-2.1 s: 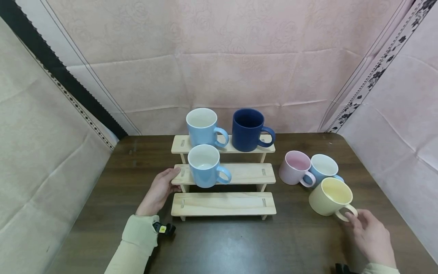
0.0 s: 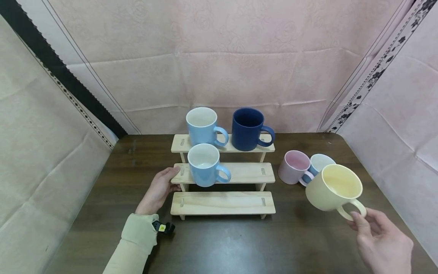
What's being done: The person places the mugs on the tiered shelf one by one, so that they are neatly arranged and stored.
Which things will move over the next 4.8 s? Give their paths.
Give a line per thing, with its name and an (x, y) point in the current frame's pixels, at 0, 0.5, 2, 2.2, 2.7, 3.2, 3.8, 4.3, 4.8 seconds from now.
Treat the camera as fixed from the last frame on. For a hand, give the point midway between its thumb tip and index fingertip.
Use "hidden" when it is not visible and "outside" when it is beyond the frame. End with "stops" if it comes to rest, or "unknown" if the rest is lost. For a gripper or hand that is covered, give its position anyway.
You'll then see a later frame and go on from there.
pale yellow mug: (334, 188) (302, 175) (259, 163) (257, 163) (256, 163) (251, 165) stops
right hand: (353, 211) (320, 196) (276, 177) (275, 177) (275, 176) (270, 176) (268, 174) (295, 176) (315, 179)

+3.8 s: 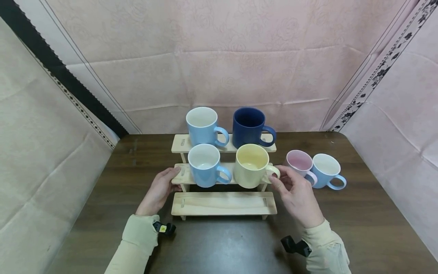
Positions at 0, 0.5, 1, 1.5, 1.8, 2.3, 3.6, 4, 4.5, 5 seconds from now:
pink mug: (298, 163) (298, 163) (298, 163) (298, 163) (298, 163) (295, 168) (294, 169) (295, 172) (295, 175) (296, 178)
right hand: (269, 175) (297, 177) (317, 179) (316, 180) (312, 179) (308, 179) (306, 181) (308, 182) (310, 185) (311, 186)

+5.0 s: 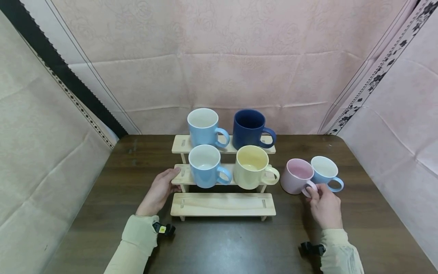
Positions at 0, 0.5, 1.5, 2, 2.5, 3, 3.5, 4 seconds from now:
pink mug: (298, 177) (301, 183) (309, 199) (302, 205) (287, 210) (262, 217) (242, 215) (230, 211)
right hand: (309, 188) (314, 195) (328, 217) (324, 223) (310, 226) (284, 231) (263, 229) (249, 226)

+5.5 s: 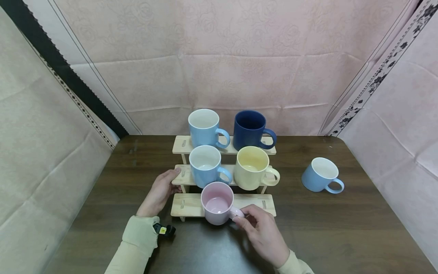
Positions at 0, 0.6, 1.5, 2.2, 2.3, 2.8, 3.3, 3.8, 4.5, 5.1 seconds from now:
pink mug: (217, 203) (209, 204) stops
right hand: (233, 218) (224, 220) (231, 220) (317, 183) (326, 182) (338, 183) (335, 182) (334, 183) (338, 191) (334, 194)

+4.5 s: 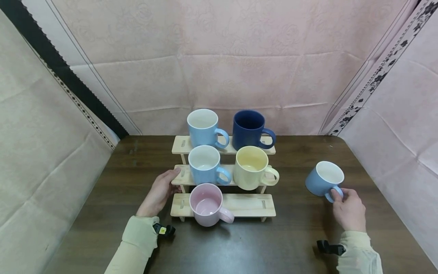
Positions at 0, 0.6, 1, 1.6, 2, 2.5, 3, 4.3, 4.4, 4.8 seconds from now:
light blue mug with white interior: (324, 178) (326, 180) (325, 183) (323, 187) (323, 188) (317, 191) (303, 194) (289, 201) (287, 202) (272, 203)
right hand: (338, 190) (334, 194) (337, 197) (336, 203) (336, 204) (330, 207) (318, 209) (305, 213) (304, 214) (289, 215)

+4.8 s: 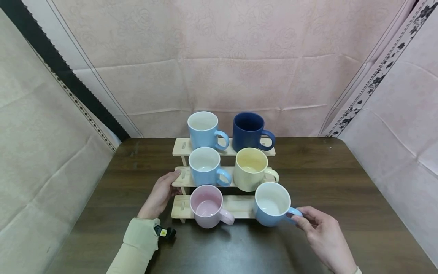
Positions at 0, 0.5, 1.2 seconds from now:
light blue mug with white interior: (272, 204) (257, 205) (250, 207)
right hand: (289, 216) (275, 216) (267, 217)

